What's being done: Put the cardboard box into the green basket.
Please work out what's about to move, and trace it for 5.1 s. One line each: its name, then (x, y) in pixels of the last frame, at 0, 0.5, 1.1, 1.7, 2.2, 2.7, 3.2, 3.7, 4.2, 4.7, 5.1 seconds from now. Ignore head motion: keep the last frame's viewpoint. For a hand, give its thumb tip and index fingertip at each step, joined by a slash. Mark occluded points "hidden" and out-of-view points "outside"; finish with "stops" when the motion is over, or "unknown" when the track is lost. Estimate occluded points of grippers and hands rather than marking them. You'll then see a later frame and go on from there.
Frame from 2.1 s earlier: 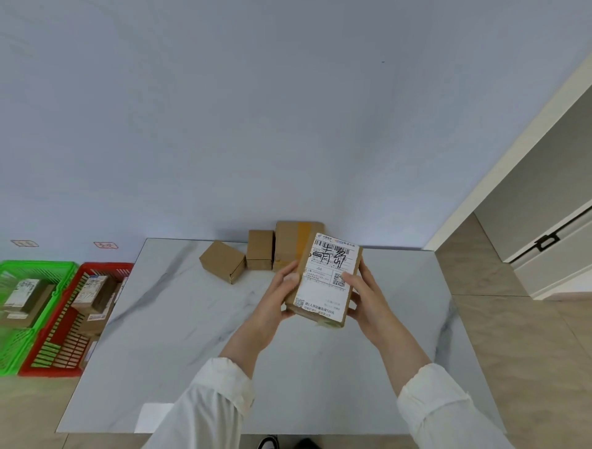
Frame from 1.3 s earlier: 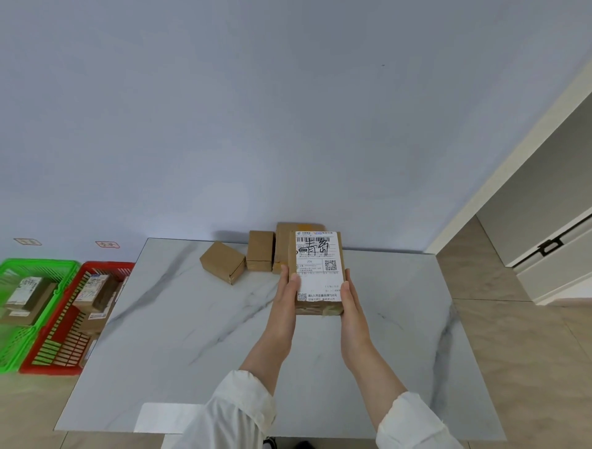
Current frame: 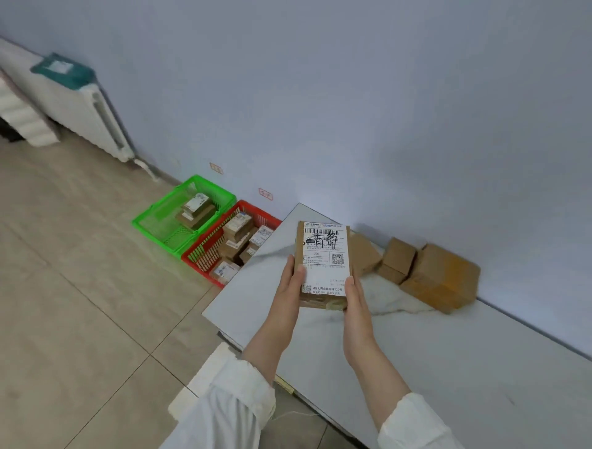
small cardboard box with QR-code label: (324, 265) (151, 216) (118, 149) (164, 157) (208, 205) (214, 219) stops
left hand: (310, 261)/(300, 250) (133, 220)/(134, 216) (102, 146)/(106, 146) (153, 161)/(157, 160) (199, 206)/(201, 204) (205, 222)/(207, 217) (205, 224)/(213, 225) (212, 218)/(222, 213) (207, 209)/(219, 204) (164, 164)/(172, 166) (153, 150)/(160, 153)
right hand: (345, 277)/(346, 260) (155, 216)/(173, 212) (125, 151)/(138, 155) (161, 162)/(174, 166) (205, 212)/(214, 213) (211, 227)/(220, 224) (210, 225)/(217, 222) (199, 238)/(212, 228) (195, 230)/(208, 221) (170, 165)/(179, 167) (159, 156)/(168, 162)

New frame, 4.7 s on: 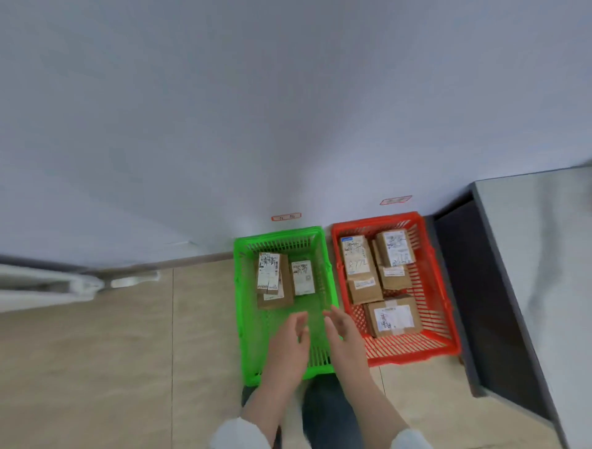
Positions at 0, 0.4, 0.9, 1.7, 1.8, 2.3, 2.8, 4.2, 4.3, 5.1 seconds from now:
left hand: (305, 326)/(307, 312) (367, 374)/(374, 359) outside outside outside outside outside outside outside outside
right hand: (324, 321)/(326, 305) (418, 384)/(417, 364) outside outside outside outside outside outside outside outside

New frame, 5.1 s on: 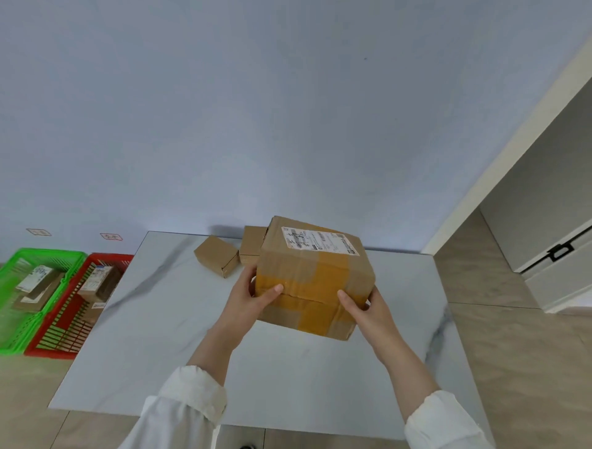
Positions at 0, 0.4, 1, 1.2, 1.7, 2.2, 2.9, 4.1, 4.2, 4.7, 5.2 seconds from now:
large cardboard box with yellow tape: (314, 278) (303, 279) (300, 284) (286, 285) (288, 288) (285, 284) (281, 278) (291, 276) (281, 283) (71, 370) outside
left hand: (282, 282)/(273, 259) (259, 273)/(254, 265) (244, 279)/(245, 279) (241, 271)/(231, 266) (225, 264)/(230, 262) (275, 279)/(256, 262) (254, 287)/(242, 267) (262, 286)/(253, 264) (251, 297)/(242, 275) (10, 409)/(8, 389) outside
right hand: (334, 290)/(352, 272) (326, 308)/(354, 277) (332, 303)/(348, 278) (332, 303)/(338, 280) (333, 289)/(355, 250) (311, 303)/(340, 282) (312, 301)/(322, 279) (324, 296)/(328, 278) (312, 302)/(316, 284) (105, 366)/(120, 342) outside

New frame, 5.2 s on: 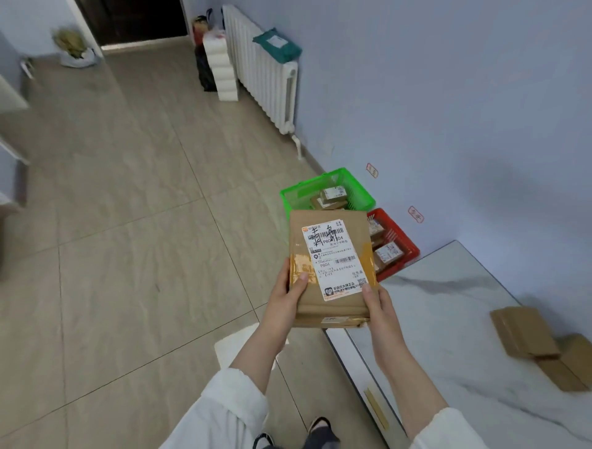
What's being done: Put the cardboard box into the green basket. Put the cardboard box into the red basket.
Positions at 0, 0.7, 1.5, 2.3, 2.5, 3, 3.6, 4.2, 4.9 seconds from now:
large cardboard box with yellow tape: (331, 268) (290, 136) (317, 125) (311, 210) stops
left hand: (308, 271)/(298, 252) (270, 137)/(252, 136) (304, 110)/(305, 116) (305, 197)/(305, 196) (305, 202)/(305, 200) (310, 203)/(319, 196) (310, 213)/(318, 209) (324, 178)/(325, 182) (357, 159)/(360, 168)
right hand: (363, 284)/(361, 275) (302, 141)/(319, 147) (330, 125)/(346, 139) (316, 214)/(322, 220) (314, 220)/(318, 226) (314, 212)/(326, 214) (310, 211)/(320, 211) (333, 181)/(341, 187) (359, 167)/(358, 169)

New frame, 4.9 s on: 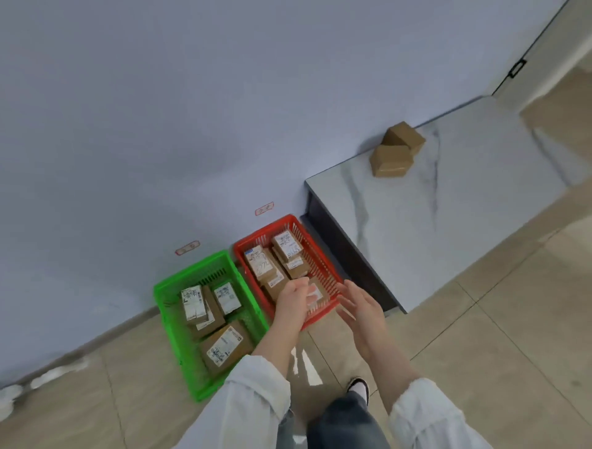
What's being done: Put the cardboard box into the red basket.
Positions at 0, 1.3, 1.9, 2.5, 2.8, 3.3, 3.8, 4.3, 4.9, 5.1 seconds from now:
small cardboard box with barcode label: (391, 161) (391, 161) (391, 161) (395, 158) (421, 137) (492, 90) (558, 89) (577, 87) (580, 86) (584, 83)
left hand: (306, 282)/(310, 278) (481, 139)/(474, 140) (414, 142)/(395, 149) (385, 154)/(381, 160) (408, 126)/(399, 145) (483, 86)/(462, 98) (565, 74)/(519, 94) (591, 86)/(544, 82) (584, 83)/(555, 80) (585, 82)/(557, 78)
right hand: (347, 281)/(335, 282) (514, 134)/(504, 138) (442, 133)/(435, 143) (407, 156)/(405, 159) (436, 133)/(434, 128) (509, 104)/(511, 68) (578, 111)/(583, 70) outside/(573, 80) outside/(578, 77) outside/(578, 75)

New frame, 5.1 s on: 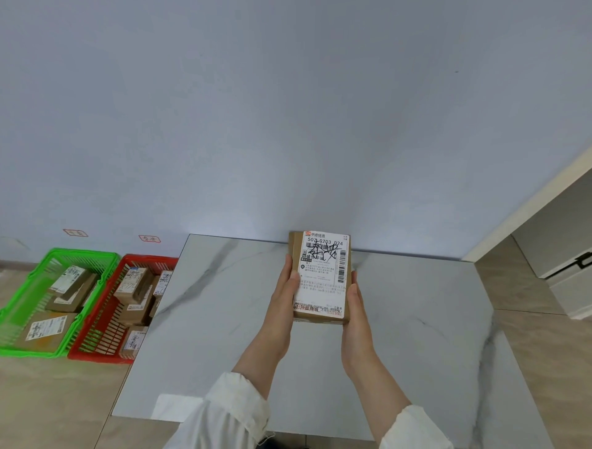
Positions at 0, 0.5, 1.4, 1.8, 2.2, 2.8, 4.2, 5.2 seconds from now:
small cardboard box with barcode label: (320, 276) (320, 274) (153, 313) outside outside (6, 272) (112, 332) (119, 335)
left hand: (299, 272)/(295, 252) (297, 269)/(293, 249) (116, 323)/(111, 299) outside outside outside (114, 328)/(118, 314) (117, 328)/(112, 313)
right hand: (345, 286)/(342, 266) (346, 283)/(343, 262) (177, 311)/(186, 288) outside/(5, 337) outside (11, 270)/(33, 270) (113, 328)/(127, 315) (129, 334)/(135, 327)

